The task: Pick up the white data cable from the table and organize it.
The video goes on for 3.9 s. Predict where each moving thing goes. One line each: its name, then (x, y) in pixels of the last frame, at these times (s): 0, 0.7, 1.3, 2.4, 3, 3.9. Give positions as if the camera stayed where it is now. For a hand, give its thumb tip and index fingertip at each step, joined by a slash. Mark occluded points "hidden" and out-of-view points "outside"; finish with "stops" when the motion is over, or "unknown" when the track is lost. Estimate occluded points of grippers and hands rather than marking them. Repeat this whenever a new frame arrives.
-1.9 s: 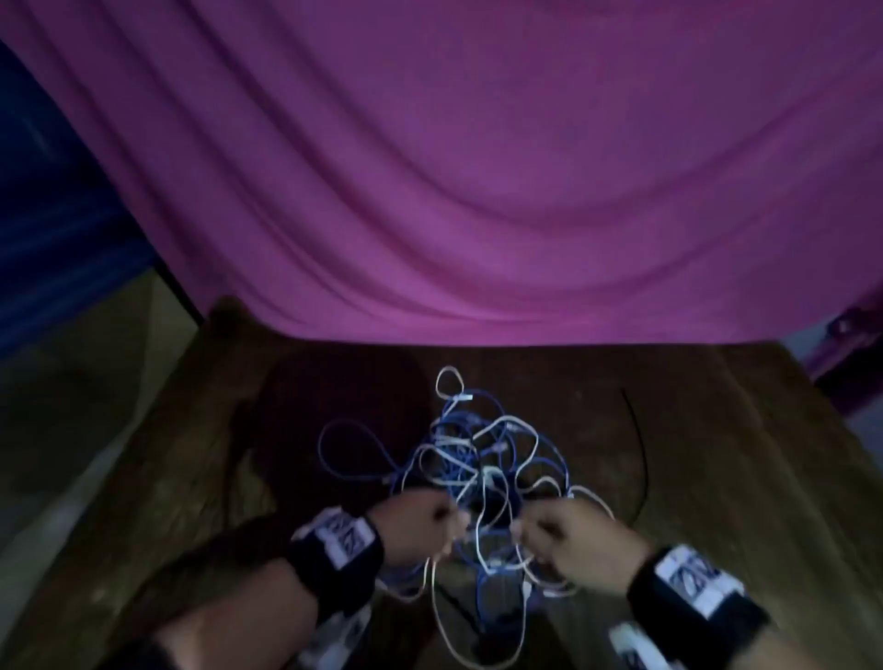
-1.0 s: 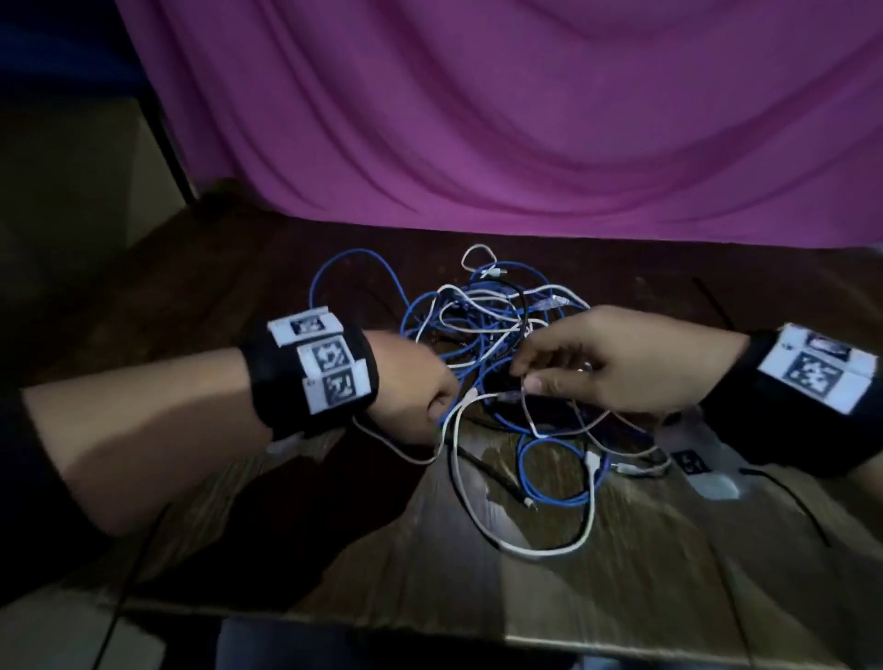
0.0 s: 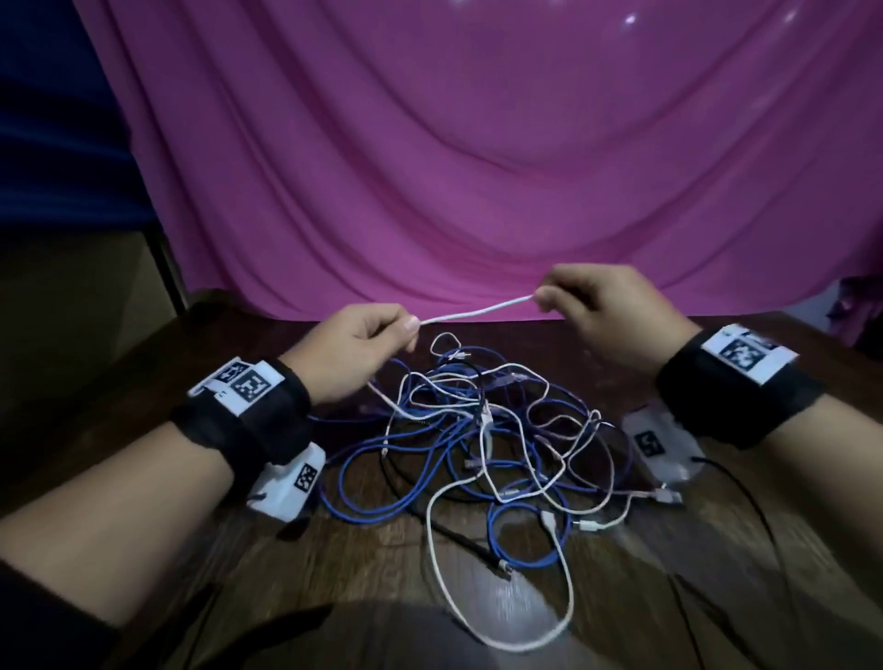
white data cable: (455, 359) (469, 286) (469, 292) (523, 256) (501, 263) (626, 321)
left hand: (418, 321)/(408, 351) (447, 286)/(447, 308) (458, 290)/(452, 316) (453, 287)/(458, 309) (453, 276)/(474, 280) (526, 405)/(532, 398)
right hand: (537, 292)/(547, 310) (527, 247)/(530, 250) (476, 290)/(488, 307) (561, 248)/(568, 265) (447, 319)/(465, 327) (648, 322)/(657, 332)

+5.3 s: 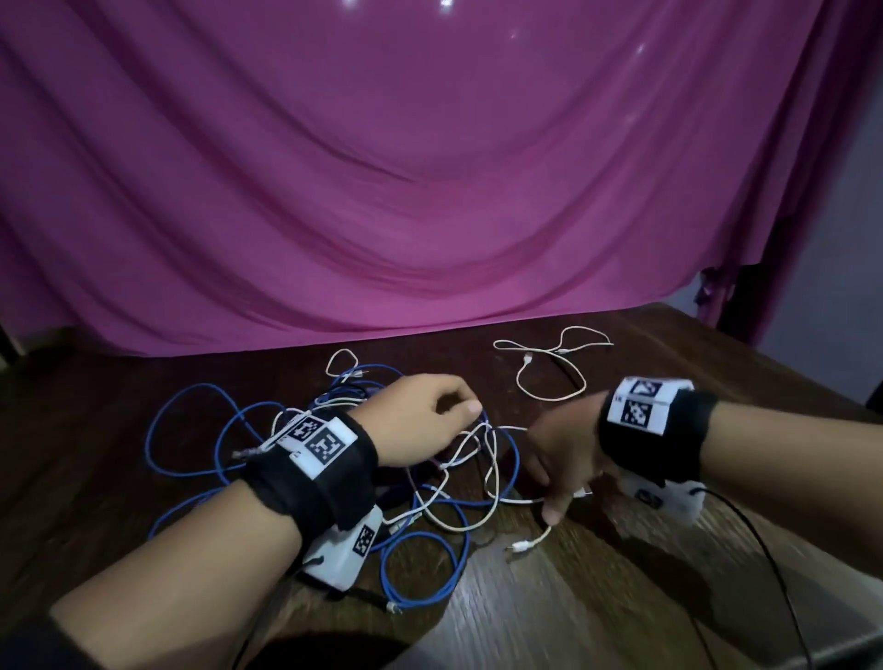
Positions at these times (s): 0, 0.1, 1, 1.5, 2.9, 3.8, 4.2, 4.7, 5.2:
white data cable: (476, 470) (490, 477) (442, 277) (382, 333) (372, 332) (389, 299) (470, 289) (478, 307) (478, 307)
white data cable: (469, 518) (469, 518) (469, 518) (469, 518) (469, 518) (469, 518) (469, 518) (469, 518) (487, 455)
left hand: (480, 403)/(475, 411) (489, 411)/(487, 417) (351, 312)/(354, 340) (373, 314)/(372, 343) (373, 321)/(380, 331) (375, 321)/(385, 325) (410, 333)/(408, 337) (438, 367)/(439, 373) (462, 381)/(461, 387)
right hand: (551, 521)/(570, 491) (551, 525)/(563, 509) (574, 217)/(581, 226) (376, 328)/(384, 323) (387, 337)/(386, 348) (382, 324)/(395, 330) (490, 305)/(495, 309) (525, 362)/(523, 363) (542, 469)/(559, 468)

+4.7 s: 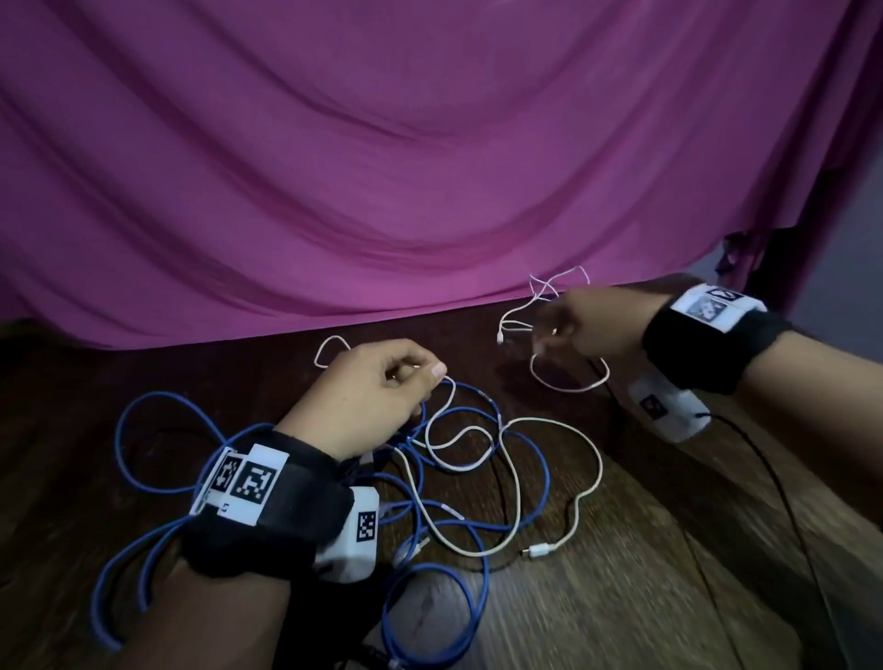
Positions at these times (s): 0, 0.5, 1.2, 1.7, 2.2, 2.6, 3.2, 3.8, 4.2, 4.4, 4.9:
white data cable: (510, 497) (512, 482) (366, 303) (496, 322) (409, 276) (402, 281) (372, 279) (416, 267) (402, 280) (445, 236) (378, 288)
left hand: (444, 366)/(445, 371) (473, 381)/(472, 389) (341, 303)/(355, 334) (373, 329)/(377, 338) (367, 299)/(376, 301) (319, 304)/(308, 335) (348, 296)/(354, 329) (363, 330)/(364, 354) (357, 310)/(364, 336) (341, 329)/(349, 346) (400, 342)/(405, 360)
right hand: (544, 350)/(541, 351) (571, 483)/(590, 480) (493, 226)/(490, 236) (603, 219)/(597, 228) (541, 178)/(535, 185) (569, 172)/(565, 192) (426, 257)/(425, 284) (456, 219)/(446, 240) (400, 282)/(405, 301) (521, 200)/(506, 220) (374, 301)/(403, 323)

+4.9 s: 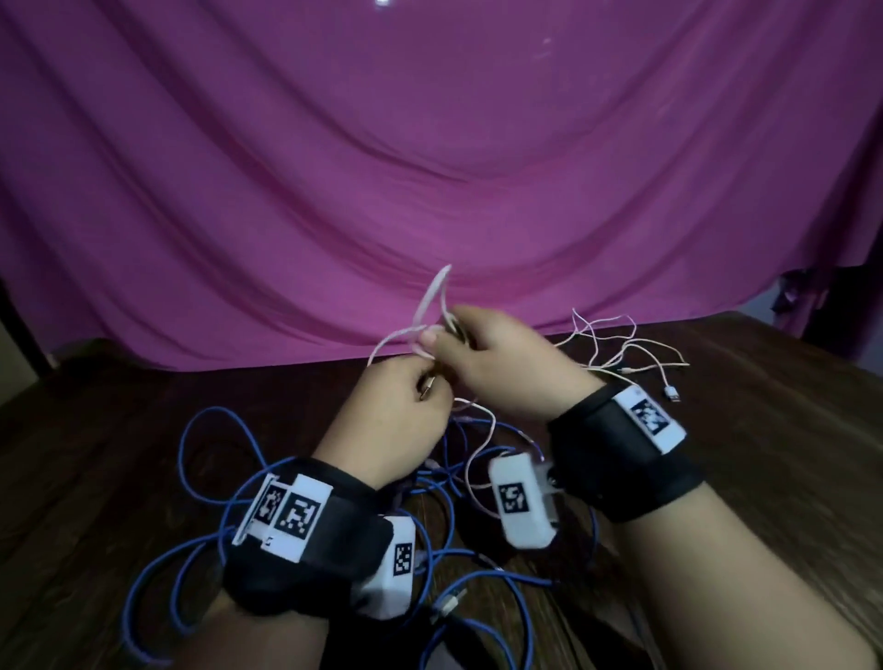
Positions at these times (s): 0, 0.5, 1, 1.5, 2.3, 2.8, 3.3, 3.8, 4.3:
white data cable: (430, 325) (435, 357) (478, 346) (603, 366) (603, 366) (603, 366) (603, 366) (603, 366) hidden
white data cable: (479, 442) (479, 442) (479, 442) (479, 418) (459, 277) (508, 280) (480, 303) (473, 288) (494, 295)
left hand: (447, 377)/(452, 395) (458, 383)/(471, 396) (501, 395)/(498, 386) (500, 494)/(499, 501) (430, 284)/(441, 304) (351, 354)/(348, 383) (437, 321)/(404, 352) (356, 329)/(356, 359) (419, 342)/(410, 376)
right hand: (423, 336)/(450, 358) (440, 371)/(432, 363) (488, 352)/(491, 359) (609, 353)/(630, 355) (509, 240)/(506, 264) (696, 169)/(682, 196) (428, 348)/(451, 358) (580, 243)/(581, 260) (458, 324)/(460, 334)

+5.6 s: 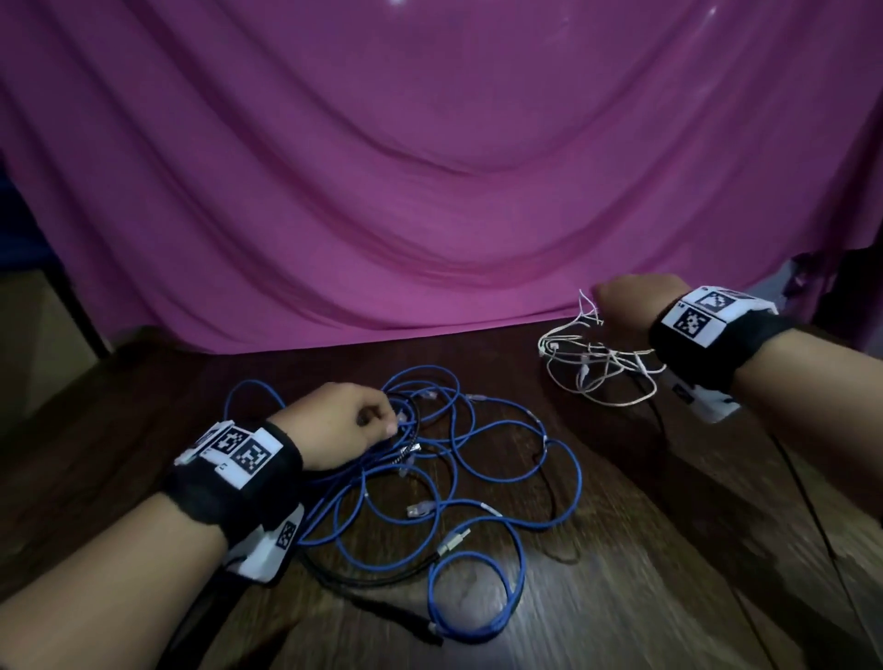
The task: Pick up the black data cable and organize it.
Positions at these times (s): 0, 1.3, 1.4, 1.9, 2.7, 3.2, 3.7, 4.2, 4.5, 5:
black braided data cable: (352, 580) (422, 196) (408, 178) (422, 339) (485, 273) (453, 318) (525, 137) (455, 258) (525, 249) (582, 359)
left hand: (396, 427)/(391, 431) (327, 343)/(340, 369) (317, 321)/(331, 346) (442, 361)/(442, 383) (375, 351)/(377, 373) (443, 312)/(435, 341) (390, 303)/(396, 324) (447, 286)/(447, 310) (408, 317)/(413, 332) (447, 429)/(446, 440)
right hand: (584, 332)/(604, 313) (529, 110)/(519, 137) (525, 133)/(514, 154) (400, 326)/(416, 362) (647, 185)/(633, 193) (455, 310)/(466, 318) (614, 112)/(601, 147) (464, 287)/(469, 295) (553, 255)/(554, 271) (599, 362)/(612, 347)

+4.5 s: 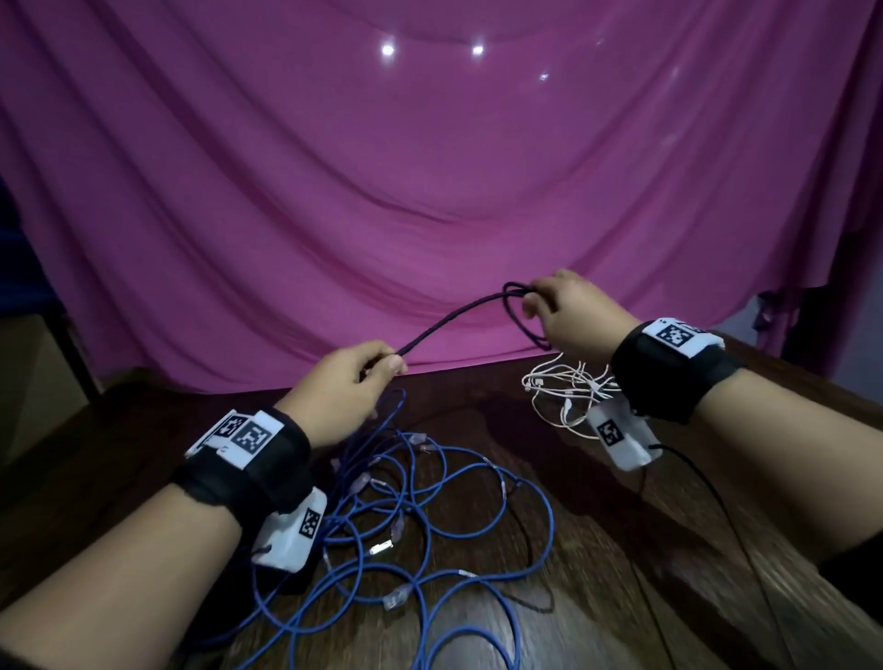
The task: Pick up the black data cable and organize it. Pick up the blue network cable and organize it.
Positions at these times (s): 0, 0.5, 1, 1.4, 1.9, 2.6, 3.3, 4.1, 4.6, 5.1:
black braided data cable: (497, 304) (559, 397) (504, 464) (489, 446) (550, 382) (539, 411) stops
blue network cable: (393, 511) (393, 511) (393, 511) (357, 508) (373, 509) (403, 496) (407, 362) (399, 424) (473, 306) (432, 369)
left hand: (398, 357)/(403, 371) (436, 464)/(435, 475) (445, 597)/(439, 575) (405, 586)/(398, 573) (387, 494)/(376, 493) (428, 466)/(421, 470) (403, 345)/(393, 377) (424, 363)/(428, 379) (395, 432)/(385, 452) (426, 355)/(412, 376)
right hand: (531, 299)/(532, 313) (580, 396)/(592, 382) (504, 452)/(485, 441) (505, 441)/(484, 423) (555, 363)/(561, 342) (493, 446)/(489, 444) (537, 270)/(542, 287) (418, 343)/(414, 338) (560, 208)/(549, 231) (459, 303)/(473, 306)

